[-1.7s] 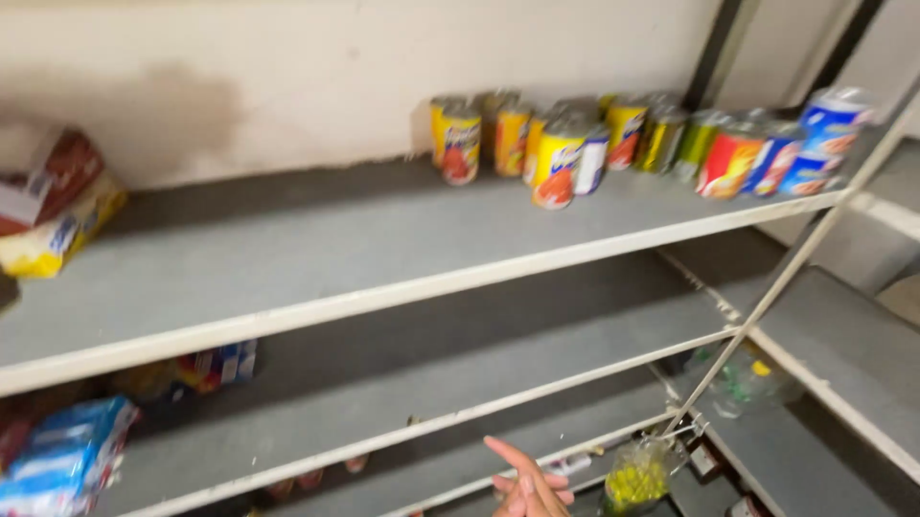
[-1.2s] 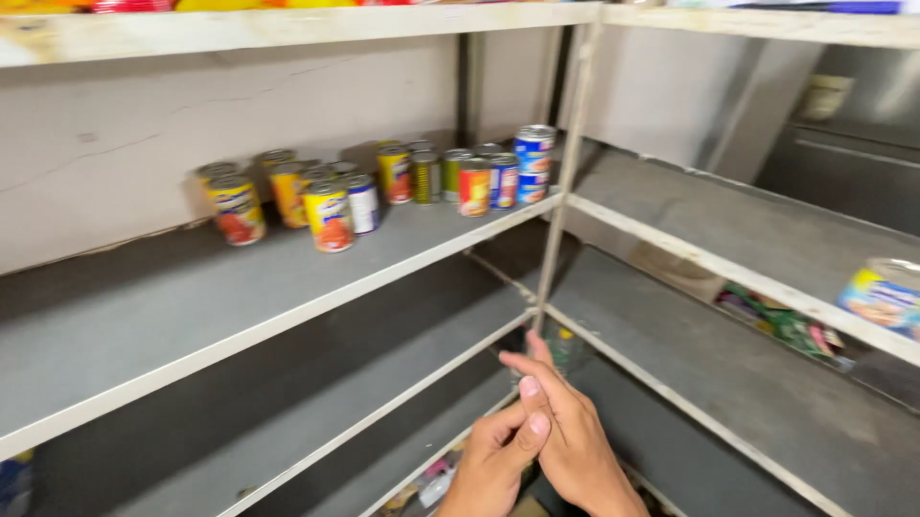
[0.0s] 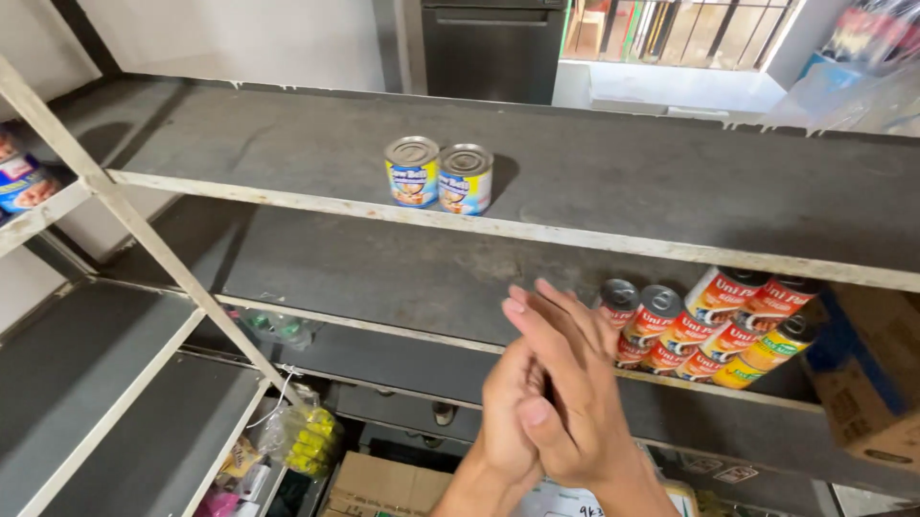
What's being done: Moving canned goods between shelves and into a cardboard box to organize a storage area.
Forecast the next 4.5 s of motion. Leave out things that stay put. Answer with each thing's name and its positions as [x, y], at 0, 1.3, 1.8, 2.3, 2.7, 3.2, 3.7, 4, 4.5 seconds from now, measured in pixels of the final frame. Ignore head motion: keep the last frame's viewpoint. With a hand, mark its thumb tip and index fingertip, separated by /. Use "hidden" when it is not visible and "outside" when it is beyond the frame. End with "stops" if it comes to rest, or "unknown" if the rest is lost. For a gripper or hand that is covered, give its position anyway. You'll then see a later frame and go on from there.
red Uni-Pak can: [724, 293] [730, 268] [711, 312] [401, 436] outside outside outside outside outside
left hand: [546, 349]/[578, 316] [741, 284]/[700, 260] [735, 336]/[684, 277] [445, 451]/[372, 401] outside outside outside outside outside
right hand: [522, 392]/[516, 307] [769, 298]/[780, 276] [751, 311]/[728, 304] [452, 418]/[426, 384] outside outside outside outside outside

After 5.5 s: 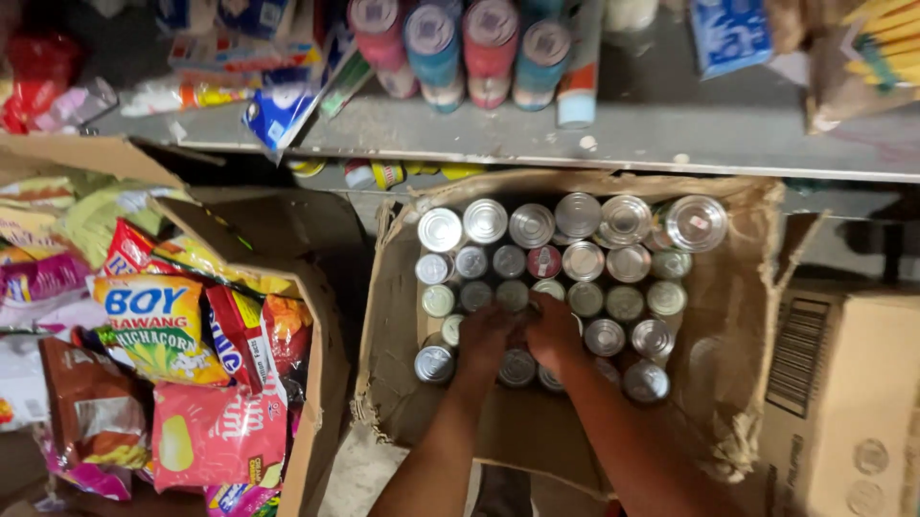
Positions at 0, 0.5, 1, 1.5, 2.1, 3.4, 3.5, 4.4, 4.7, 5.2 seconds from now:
left hand: [508, 322]/[511, 312] [640, 349]/[627, 403] unknown
right hand: [520, 317]/[527, 293] [726, 355]/[717, 393] unknown

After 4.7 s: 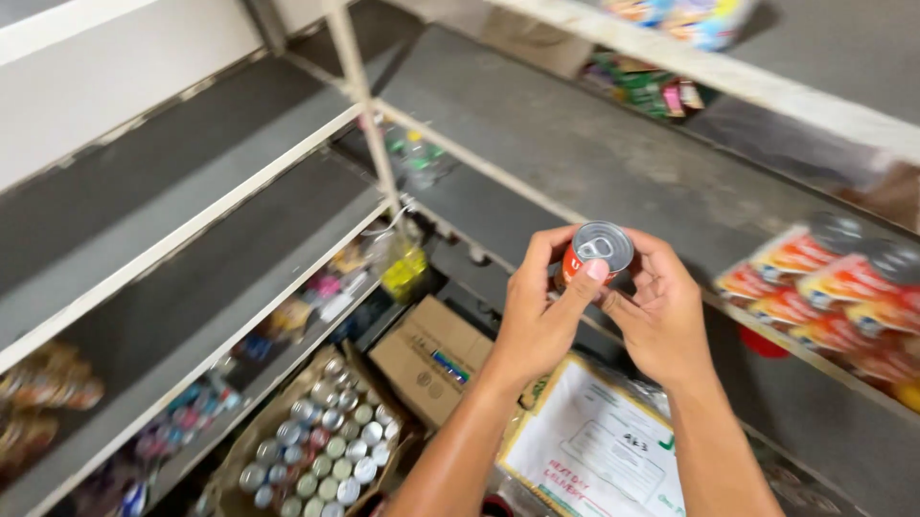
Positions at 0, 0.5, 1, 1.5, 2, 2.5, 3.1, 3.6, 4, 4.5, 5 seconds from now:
red Uni-Pak can: [595, 257] [262, 337] [179, 424] [243, 455] [280, 448] [289, 435] [290, 459] stops
left hand: [600, 264]/[587, 232] [256, 348]/[257, 319] [145, 442]/[153, 415] [214, 466]/[224, 457] [280, 453]/[281, 452] [288, 443]/[294, 440] [264, 442]/[273, 441] [233, 362]/[244, 379] [255, 318]/[263, 348] [625, 311]/[606, 353] outside
right hand: [590, 290]/[611, 234] [297, 359]/[290, 304] [205, 419]/[207, 404] [243, 452]/[240, 443] [273, 452]/[268, 441] [287, 444]/[282, 429] [268, 426]/[269, 426] [244, 373]/[242, 357] [268, 357]/[266, 323] [680, 376]/[648, 313] outside

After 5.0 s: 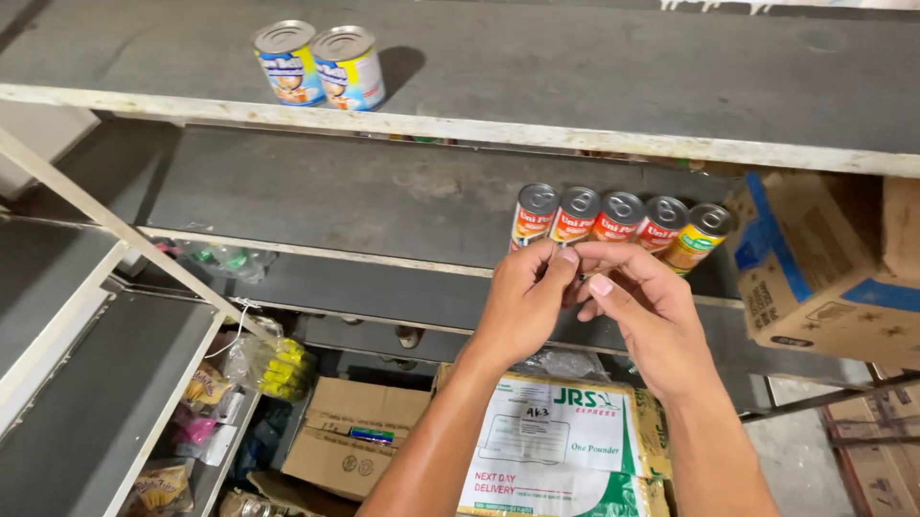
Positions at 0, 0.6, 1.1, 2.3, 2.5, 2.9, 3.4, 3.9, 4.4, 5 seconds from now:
red Uni-Pak can: [533, 214] [552, 206] [550, 210] outside outside outside outside outside outside outside
red Uni-Pak can: [575, 217] [592, 208] [583, 212] outside outside outside outside outside outside outside
left hand: [571, 251]/[570, 281] [571, 229]/[532, 171] [567, 231]/[538, 192] outside outside outside outside outside outside outside
right hand: [598, 280]/[581, 254] [586, 227]/[587, 175] [580, 241]/[579, 193] outside outside outside outside outside outside outside

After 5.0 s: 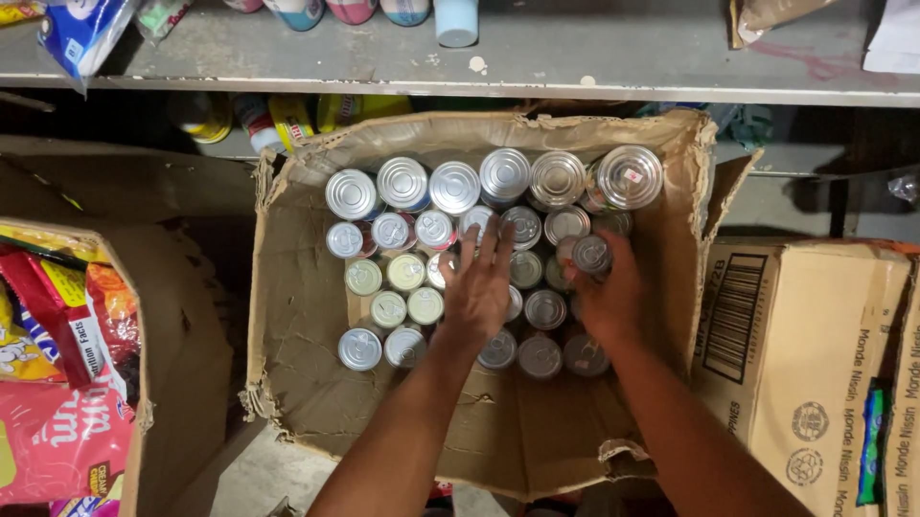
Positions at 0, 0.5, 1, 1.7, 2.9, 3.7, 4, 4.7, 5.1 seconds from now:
red Uni-Pak can: [588, 256] [563, 224] [564, 230] [600, 249] hidden hidden hidden hidden hidden
left hand: [497, 277]/[506, 221] [514, 295]/[501, 222] [524, 301]/[509, 223] [569, 418]/[534, 284] unknown
right hand: [567, 274]/[594, 234] [560, 245]/[584, 213] [553, 264]/[567, 232] [667, 354]/[677, 318] unknown

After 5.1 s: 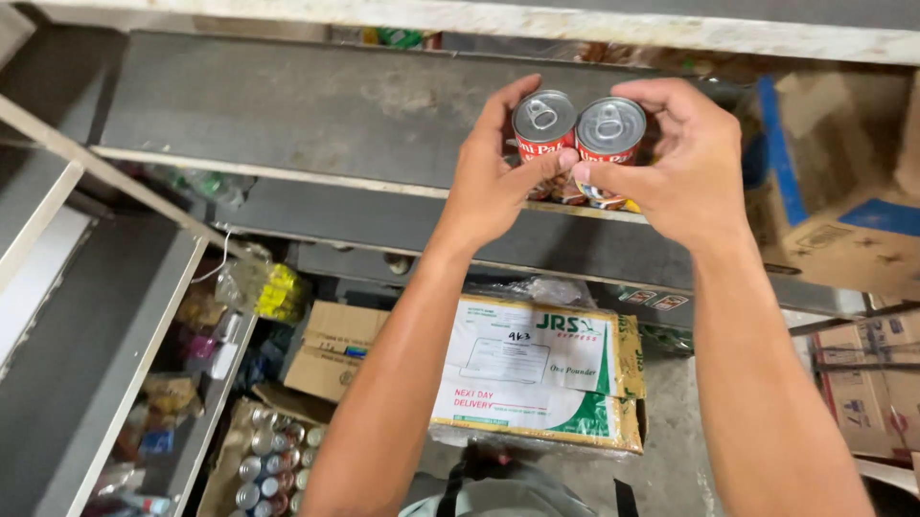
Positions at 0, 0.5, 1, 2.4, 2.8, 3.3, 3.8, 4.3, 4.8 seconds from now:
red Uni-Pak can: [543, 135] [258, 250] outside outside [181, 507] [223, 478] [229, 479] [230, 481] [233, 474]
red Uni-Pak can: [609, 142] [346, 216] outside [121, 509] [193, 479] [237, 453] stops
left hand: [573, 156]/[537, 79] [203, 248]/[211, 200] outside outside [183, 511]/[153, 515] [229, 485]/[203, 486] [234, 483]/[206, 489] [232, 496]/[207, 492] [248, 495]/[240, 493]
right hand: [580, 166]/[612, 93] [265, 221]/[269, 187] outside outside [192, 495]/[166, 489] [237, 468]/[221, 454] [238, 471]/[221, 457] [249, 464]/[229, 458] [262, 475]/[245, 464]

